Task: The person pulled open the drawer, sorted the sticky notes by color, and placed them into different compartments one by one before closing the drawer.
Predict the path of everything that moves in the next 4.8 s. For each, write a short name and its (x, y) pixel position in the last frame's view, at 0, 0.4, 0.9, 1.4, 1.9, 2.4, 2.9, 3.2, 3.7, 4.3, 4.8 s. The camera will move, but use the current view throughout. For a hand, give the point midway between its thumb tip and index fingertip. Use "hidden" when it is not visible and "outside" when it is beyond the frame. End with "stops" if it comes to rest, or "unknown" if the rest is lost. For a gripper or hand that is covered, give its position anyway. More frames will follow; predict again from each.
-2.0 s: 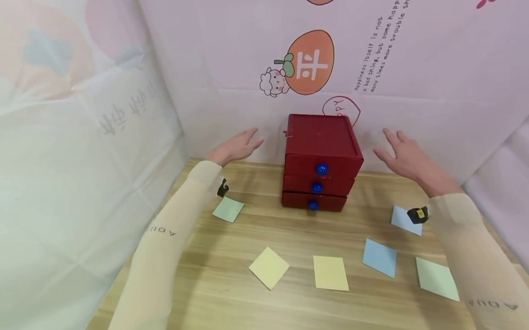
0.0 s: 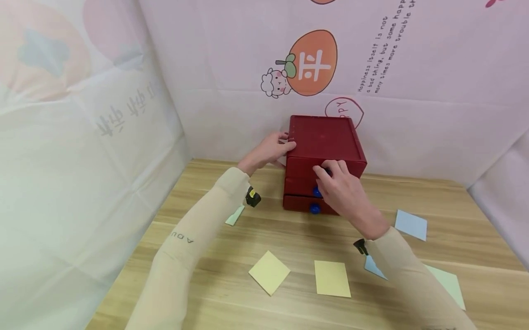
red top drawer with blue knob: (312, 170) (313, 169) (313, 169) (313, 170) (315, 175) (317, 179) (324, 183) (326, 186) stops
right hand: (320, 176) (321, 177) (321, 176) (321, 178) (322, 185) (324, 193) (324, 201) (325, 208) (326, 212) (332, 210) (366, 188)

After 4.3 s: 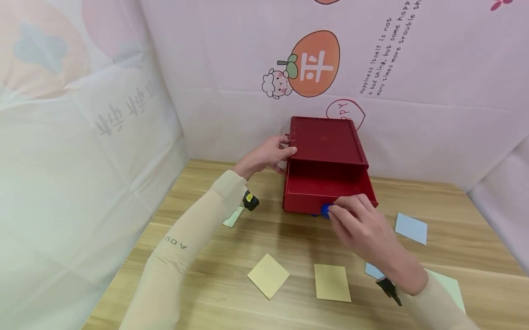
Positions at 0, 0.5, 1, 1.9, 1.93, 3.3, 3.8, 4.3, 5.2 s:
pale lavender-blue sticky note: (412, 228) (412, 228) (412, 228) (412, 228) (412, 228) (409, 229) (409, 230) (409, 230) (412, 213)
right hand: (334, 214) (370, 191) (395, 186) (409, 204) (410, 205) (416, 221) unknown

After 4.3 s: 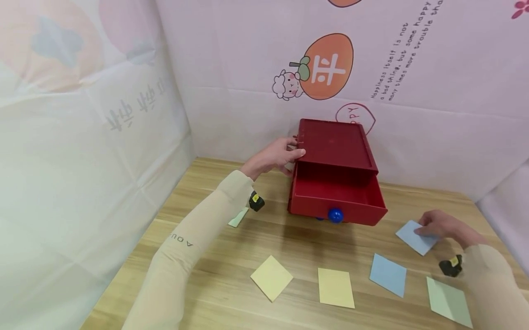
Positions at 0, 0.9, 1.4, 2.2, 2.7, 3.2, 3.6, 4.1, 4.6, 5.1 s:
pale lavender-blue sticky note: (417, 237) (421, 221) (421, 201) (392, 179) (364, 180) (354, 182) (347, 185) (341, 188) (346, 193) (346, 193)
right hand: (424, 229) (426, 211) (433, 196) (412, 182) (376, 186) (364, 186) (358, 189) (355, 196) (358, 196) (375, 192)

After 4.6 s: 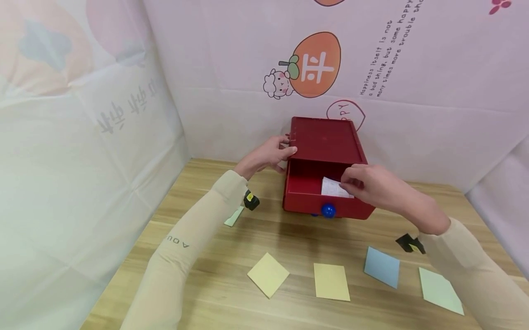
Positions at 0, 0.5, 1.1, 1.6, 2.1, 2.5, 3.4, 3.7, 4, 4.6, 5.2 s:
sky-blue sticky note: (382, 267) (382, 267) (382, 267) (382, 267) (382, 267) (382, 267) (380, 268) (380, 267) (380, 268) (379, 268) (385, 242)
right hand: (348, 191) (365, 186) (383, 196) (384, 217) (380, 239) (380, 249) (378, 258) (377, 258) (379, 258) (380, 254) (391, 233)

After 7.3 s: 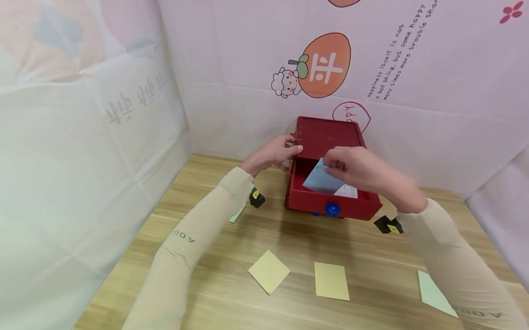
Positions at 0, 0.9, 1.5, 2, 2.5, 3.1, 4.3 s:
sky-blue sticky note: (324, 179) (312, 183) (320, 189) stops
right hand: (330, 173) (311, 177) (328, 181) (334, 193) (337, 208) (336, 225) (336, 220)

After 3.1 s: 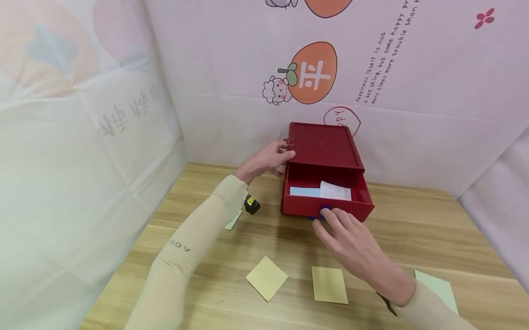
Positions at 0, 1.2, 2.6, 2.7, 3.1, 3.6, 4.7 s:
red top drawer with blue knob: (324, 201) (325, 200) (324, 196) (324, 195) (324, 192) (323, 187) (315, 176)
right hand: (327, 226) (327, 221) (324, 216) (324, 216) (325, 210) (325, 204) (323, 192)

